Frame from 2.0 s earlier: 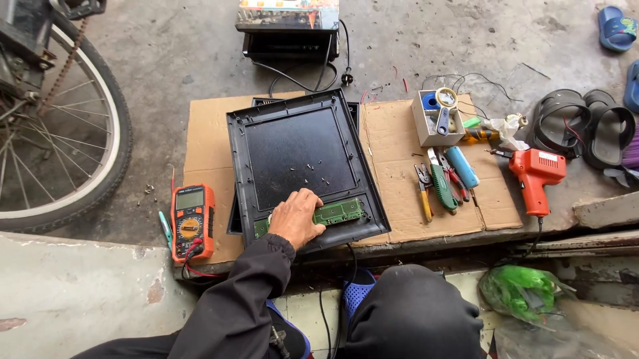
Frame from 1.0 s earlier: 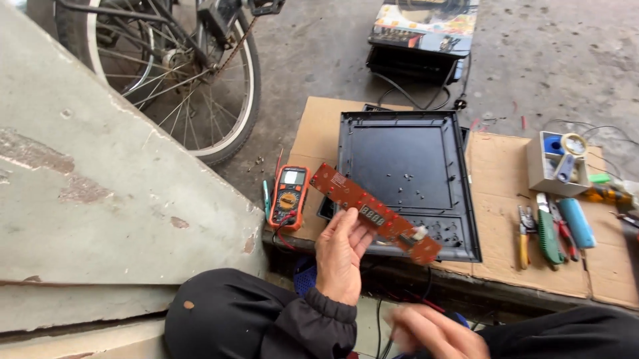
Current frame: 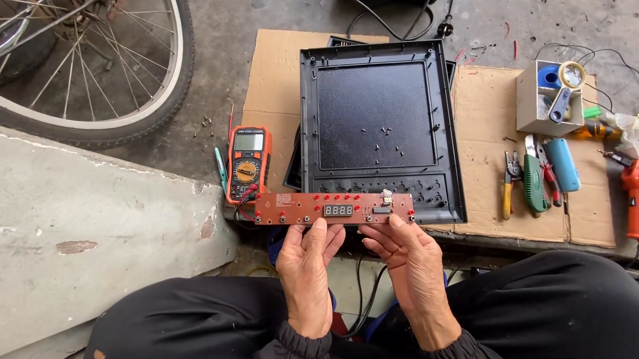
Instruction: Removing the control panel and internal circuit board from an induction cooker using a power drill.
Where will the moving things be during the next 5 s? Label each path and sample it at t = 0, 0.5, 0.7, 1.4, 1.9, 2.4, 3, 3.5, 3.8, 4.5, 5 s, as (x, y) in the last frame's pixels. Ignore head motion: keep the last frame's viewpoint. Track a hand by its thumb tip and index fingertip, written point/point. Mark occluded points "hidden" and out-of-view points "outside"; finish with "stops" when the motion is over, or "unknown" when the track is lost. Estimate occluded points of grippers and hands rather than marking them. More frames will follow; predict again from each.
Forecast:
long red and green circuit board: (334, 208) (335, 211) (326, 219) (318, 225) (318, 226) (319, 226) (323, 228) (321, 228) (320, 228) (321, 224) (319, 232)
left hand: (320, 226)/(323, 217) (342, 231)/(342, 216) (352, 233)/(348, 219) (350, 235)/(345, 227) (349, 237)/(346, 226) (351, 240)/(347, 227) (352, 242)/(353, 230) (350, 241)/(349, 228) (351, 241)/(350, 231) (347, 238)/(351, 228) (344, 241)/(345, 243)
right hand: (398, 221)/(384, 220) (395, 226)/(385, 226) (389, 231)/(376, 228) (395, 231)/(375, 229) (397, 231)/(377, 224) (397, 234)/(377, 225) (394, 238)/(380, 221) (394, 237)/(380, 224) (392, 236)/(379, 225) stops

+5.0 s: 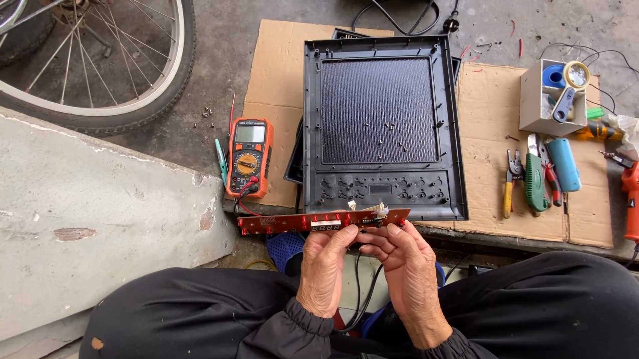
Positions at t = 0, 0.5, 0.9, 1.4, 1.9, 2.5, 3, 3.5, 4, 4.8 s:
long red and green circuit board: (324, 221) (326, 228) (332, 240) (340, 217) (347, 214) (352, 207) (354, 206) (365, 207) (371, 209) (357, 201)
left hand: (350, 231)/(351, 233) (353, 233)/(355, 225) (366, 240)/(363, 234) (340, 233)/(348, 205) (341, 231)/(345, 186) (341, 225)/(350, 188) (340, 225)/(349, 187) (348, 229)/(361, 189) (355, 229)/(374, 197) (346, 229)/(342, 183)
right hand: (394, 229)/(381, 217) (396, 230)/(384, 217) (402, 228)/(387, 204) (400, 222)/(371, 223) (389, 248)/(381, 243) (386, 252)/(374, 256) (383, 256)/(365, 252) (377, 258)/(368, 263) (374, 261)/(371, 271) (374, 263)/(363, 259)

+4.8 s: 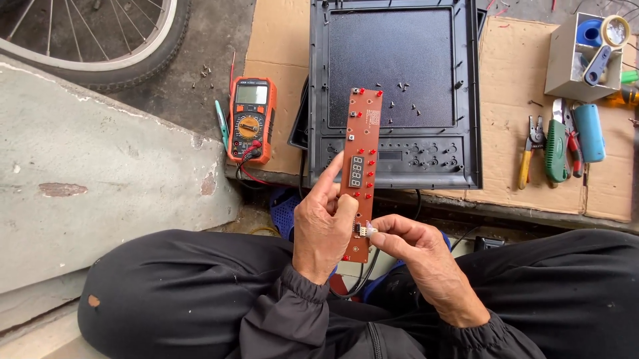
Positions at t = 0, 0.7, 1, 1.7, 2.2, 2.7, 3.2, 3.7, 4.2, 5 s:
left hand: (348, 204)/(345, 155) (349, 204)/(347, 157) (349, 205)/(349, 156) (351, 201)/(349, 158) (344, 194)/(348, 161) (358, 196)/(351, 167) (358, 196)/(351, 172) (358, 195)/(350, 173) (359, 195)/(351, 173) (371, 193)/(365, 167)
right hand: (376, 239)/(365, 235) (379, 237)/(367, 233) (378, 238)/(369, 234) (383, 228)/(371, 229) (386, 222)/(373, 225) (381, 224)/(370, 228) (381, 225)/(371, 227) (385, 221)/(373, 221) (385, 220)/(375, 220) (363, 236)/(365, 214)

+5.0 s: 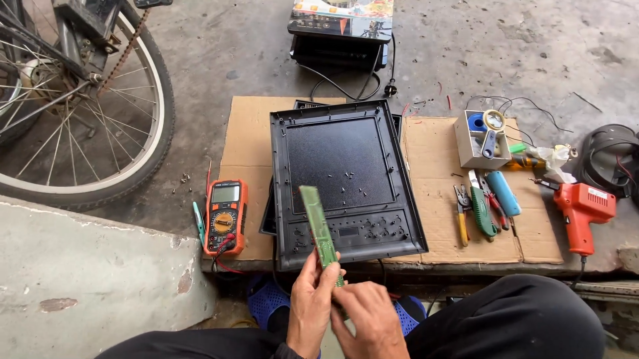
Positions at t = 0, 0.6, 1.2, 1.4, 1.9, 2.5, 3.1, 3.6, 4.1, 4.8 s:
long red and green circuit board: (323, 244) (297, 245) (268, 215) (274, 213) (269, 194) (357, 201) (392, 196) (387, 140) (364, 124) (362, 126)
left hand: (334, 270)/(328, 245) (297, 268)/(291, 248) (266, 230)/(265, 220) (269, 225)/(265, 216) (265, 206)/(260, 196) (343, 223)/(343, 200) (369, 203)/(388, 187) (383, 224)/(384, 216) (398, 137)/(408, 116) (397, 134)/(407, 145)
right hand: (333, 312)/(331, 290) (361, 289)/(358, 274) (404, 210)/(410, 206) (404, 214)/(403, 209) (393, 230)/(391, 220) (444, 202)/(440, 185) (504, 178)/(482, 163) (483, 173)/(467, 163) (465, 169)/(446, 150) (465, 157)/(452, 144)

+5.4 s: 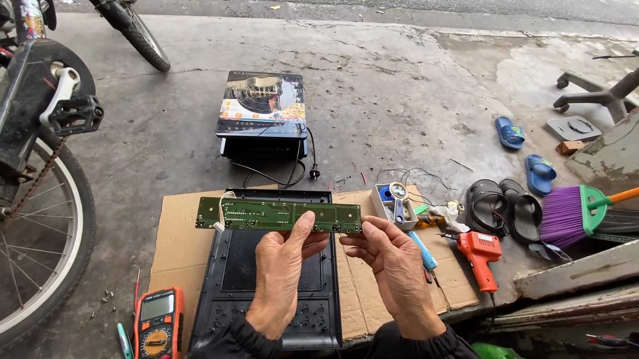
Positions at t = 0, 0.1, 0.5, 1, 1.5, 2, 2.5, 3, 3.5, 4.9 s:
long red and green circuit board: (279, 215) (277, 215) (274, 217) (275, 216) (276, 217) (279, 217) (281, 218) (284, 219) (289, 229) outside
left hand: (309, 222)/(314, 226) (309, 222)/(314, 226) (307, 224)/(312, 228) (309, 225)/(314, 231) (307, 225)/(311, 235) (307, 228)/(316, 234) (315, 236)/(322, 235) (318, 237)/(326, 236) (306, 245)/(313, 231) outside
right hand: (370, 229)/(361, 220) (369, 230)/(361, 221) (367, 231)/(357, 224) (366, 232)/(357, 224) (366, 233)/(358, 225) (366, 231)/(358, 225) (369, 231)/(360, 224) (372, 232)/(364, 225) (354, 256)/(350, 237) (417, 324)/(413, 289)

